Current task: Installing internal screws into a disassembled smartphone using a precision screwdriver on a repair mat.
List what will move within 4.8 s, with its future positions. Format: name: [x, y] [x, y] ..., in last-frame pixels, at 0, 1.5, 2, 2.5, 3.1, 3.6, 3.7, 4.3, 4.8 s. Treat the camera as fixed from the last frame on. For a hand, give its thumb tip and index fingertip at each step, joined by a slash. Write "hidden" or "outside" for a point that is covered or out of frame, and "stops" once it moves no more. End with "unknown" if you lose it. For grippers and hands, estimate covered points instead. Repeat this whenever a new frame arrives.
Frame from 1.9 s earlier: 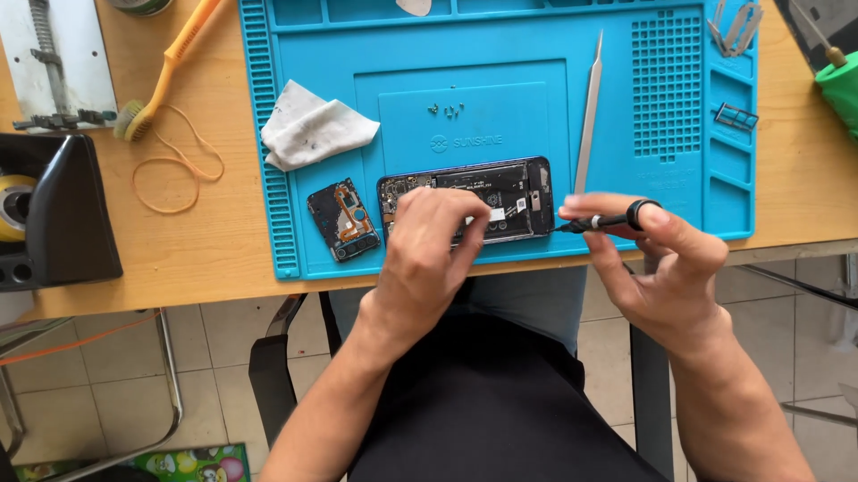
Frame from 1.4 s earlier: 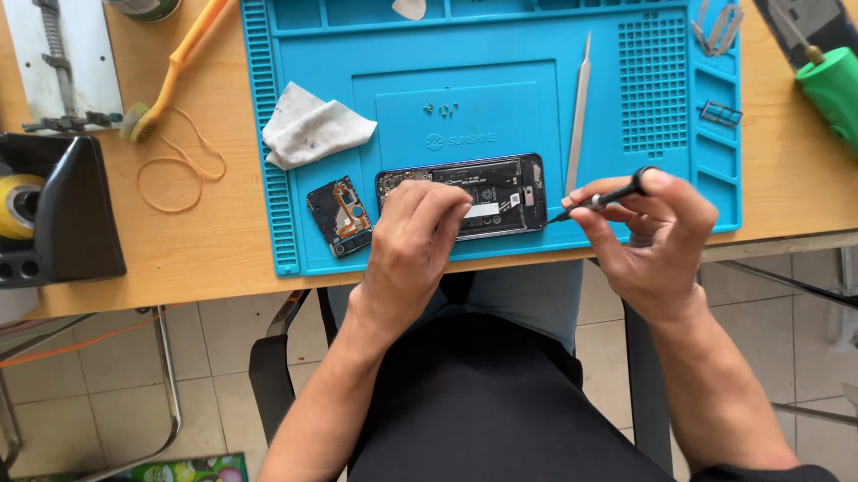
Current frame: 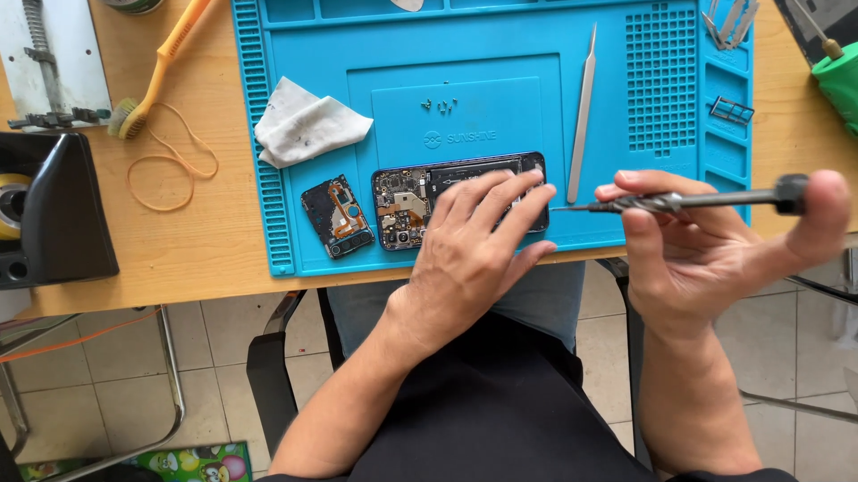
dark precision screwdriver: [681, 202] [589, 196] [596, 190] [602, 175] [597, 191] [642, 196] [632, 214] [628, 209] [607, 197]
left hand: [547, 238]/[549, 199] [524, 227]/[526, 202] [425, 95]/[443, 114] [437, 113]/[439, 122] [433, 192]/[441, 180] [494, 233]/[491, 222] [507, 237]/[505, 231] [518, 230]/[514, 232] [514, 230]/[511, 232]
right hand: [632, 201]/[801, 185] [567, 214]/[621, 190] [581, 207]/[644, 183] [570, 200]/[648, 175] [561, 201]/[648, 178] [609, 204]/[717, 171] [609, 215]/[731, 192] [597, 215]/[715, 189] [581, 215]/[679, 172]

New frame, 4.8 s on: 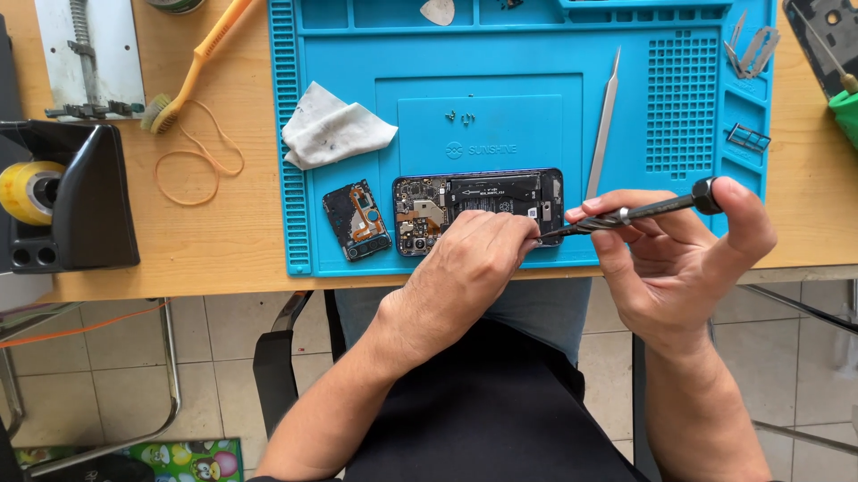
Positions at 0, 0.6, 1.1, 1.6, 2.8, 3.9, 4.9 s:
dark precision screwdriver: [630, 216] [629, 144] [627, 143] [595, 150] [604, 133] [600, 136] [590, 133]
left hand: [532, 242]/[529, 244] [530, 238]/[528, 186] [530, 238]/[524, 189] [528, 237]/[524, 186] [393, 106]/[392, 115] [284, 175]/[293, 172] [303, 179]/[293, 184]
right hand: [602, 232]/[705, 196] [602, 158]/[698, 121] [600, 156]/[691, 118] [577, 169]/[636, 131] [577, 158]/[651, 115] [578, 154]/[659, 112] [574, 150]/[634, 109]

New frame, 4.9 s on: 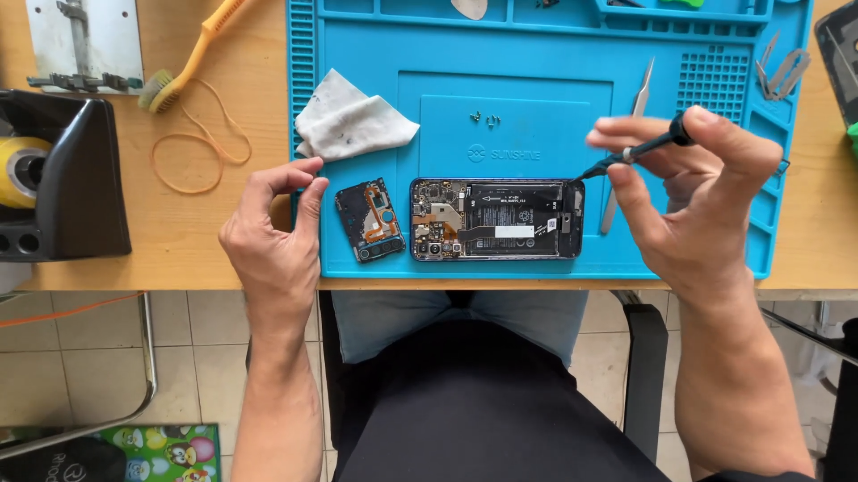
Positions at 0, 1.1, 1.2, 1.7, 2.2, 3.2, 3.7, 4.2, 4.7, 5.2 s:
dark precision screwdriver: [633, 153] [679, 244] [685, 263] [700, 267] [726, 257] [642, 272] [633, 271] [648, 285] [598, 275] hidden
left hand: [321, 178]/[309, 182] [528, 253]/[525, 244] [546, 260]/[543, 250] [565, 266]/[566, 254] [589, 277]/[590, 256] [555, 274]/[581, 250] [555, 274]/[582, 246] [552, 273]/[574, 251] [558, 266]/[565, 251] [559, 266]/[568, 251]
right hand: [609, 166]/[690, 135] [640, 238]/[805, 229] [644, 255]/[805, 255] [658, 265]/[808, 267] [685, 255]/outside [606, 274]/[688, 281] [596, 283]/[684, 284] [616, 295]/[655, 277] [606, 310]/[622, 281] [622, 292]/[613, 278]

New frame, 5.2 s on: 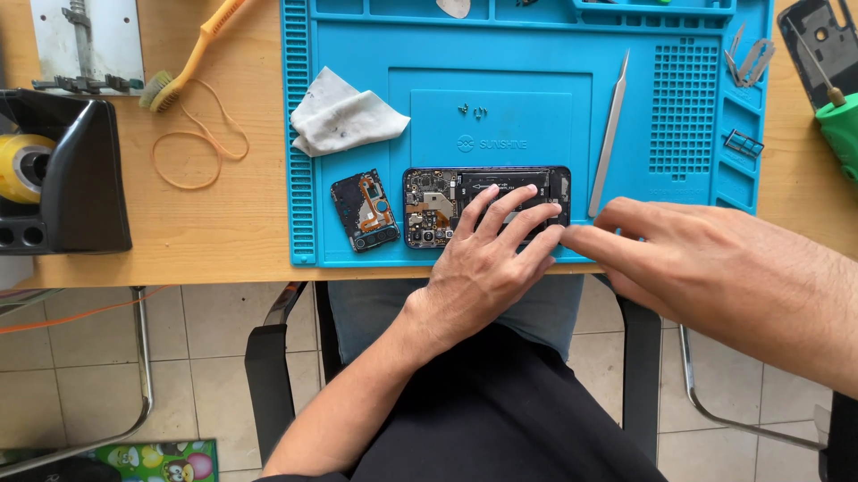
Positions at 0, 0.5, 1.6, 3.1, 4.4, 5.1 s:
dark precision screwdriver: hidden hidden [592, 246] [603, 238] [622, 166] [619, 161]
black motherboard cover with orange flex cable: [365, 210] [365, 210] [365, 210] [368, 214] [435, 203] [434, 201]
left hand: [551, 244]/[559, 227] [558, 243]/[560, 230] [478, 95]/[489, 105] [362, 178]/[354, 176] [433, 243]/[430, 199] [433, 242]/[421, 189]
right hand: [612, 263]/[603, 250] [592, 272]/[635, 263] [609, 262]/[636, 251] [595, 265]/[619, 240] [624, 168]/[621, 158] [453, 246]/[453, 188]

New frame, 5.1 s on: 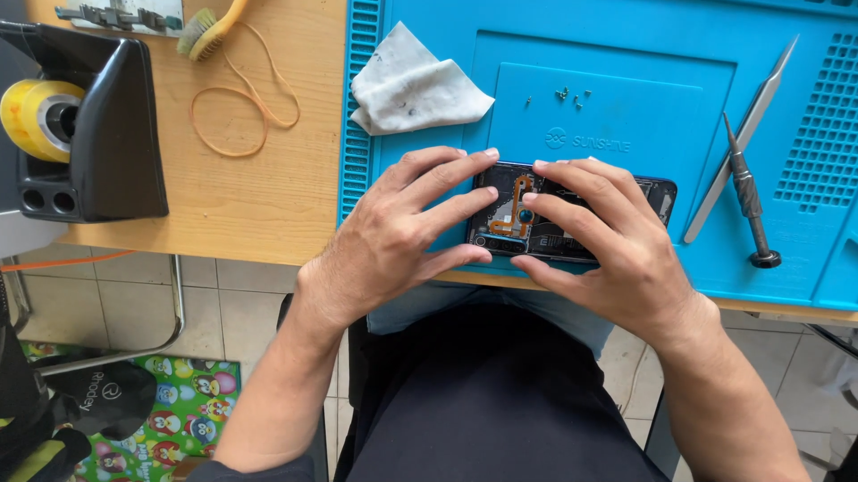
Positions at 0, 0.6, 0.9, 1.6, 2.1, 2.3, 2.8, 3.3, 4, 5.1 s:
left hand: [493, 253]/[491, 193] [494, 242]/[483, 196] [493, 238]/[484, 196] [464, 263]/[481, 246] [462, 229]/[479, 216] [486, 232]/[481, 210] [490, 240]/[488, 194] [483, 237]/[493, 192] [484, 246]/[502, 214] [457, 203]/[501, 176]
right hand: [513, 257]/[529, 196] [528, 271]/[533, 238] [517, 285]/[507, 258] [519, 267]/[529, 207] [515, 259]/[526, 212] [514, 254]/[523, 215] [504, 283]/[496, 261] [517, 273]/[500, 253] [562, 248]/[529, 224] [585, 236]/[564, 203]

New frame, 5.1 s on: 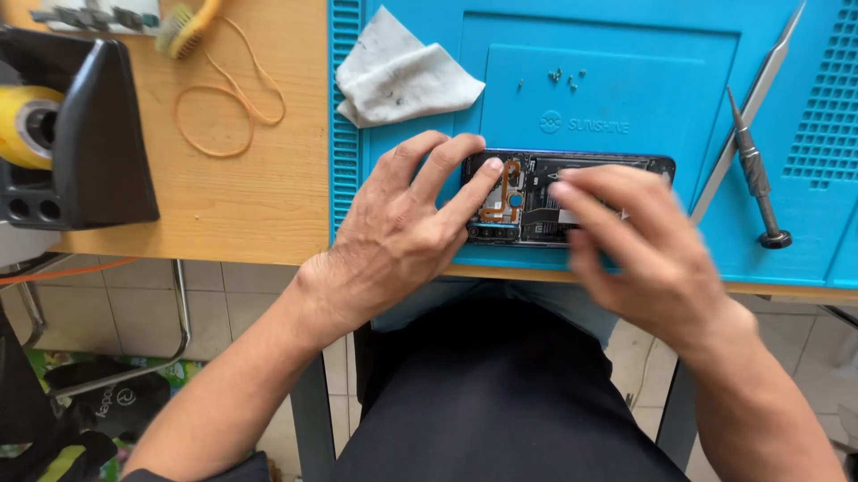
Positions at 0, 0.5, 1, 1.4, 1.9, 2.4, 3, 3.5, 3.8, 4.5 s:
dark precision screwdriver: [753, 169] [753, 169] [689, 225] [581, 215] [567, 219] [554, 216] [541, 214] [558, 204] [548, 207] hidden
left hand: [449, 193]/[493, 163] [447, 213]/[484, 166] [522, 253]/[558, 187] [517, 245]/[542, 181] [519, 244]/[538, 180] [494, 211]/[507, 184] [467, 204]/[505, 184] [470, 204]/[506, 180] [476, 202]/[504, 179] [478, 203]/[510, 177]
right hand: [583, 221]/[560, 188] [741, 205]/[779, 188] [751, 244]/[725, 203] [625, 167]/[633, 192] [607, 176]/[631, 197] [552, 189]/[648, 196] [560, 197]/[621, 206] [559, 192]/[626, 199] [563, 207]/[621, 204] [582, 208]/[622, 223]

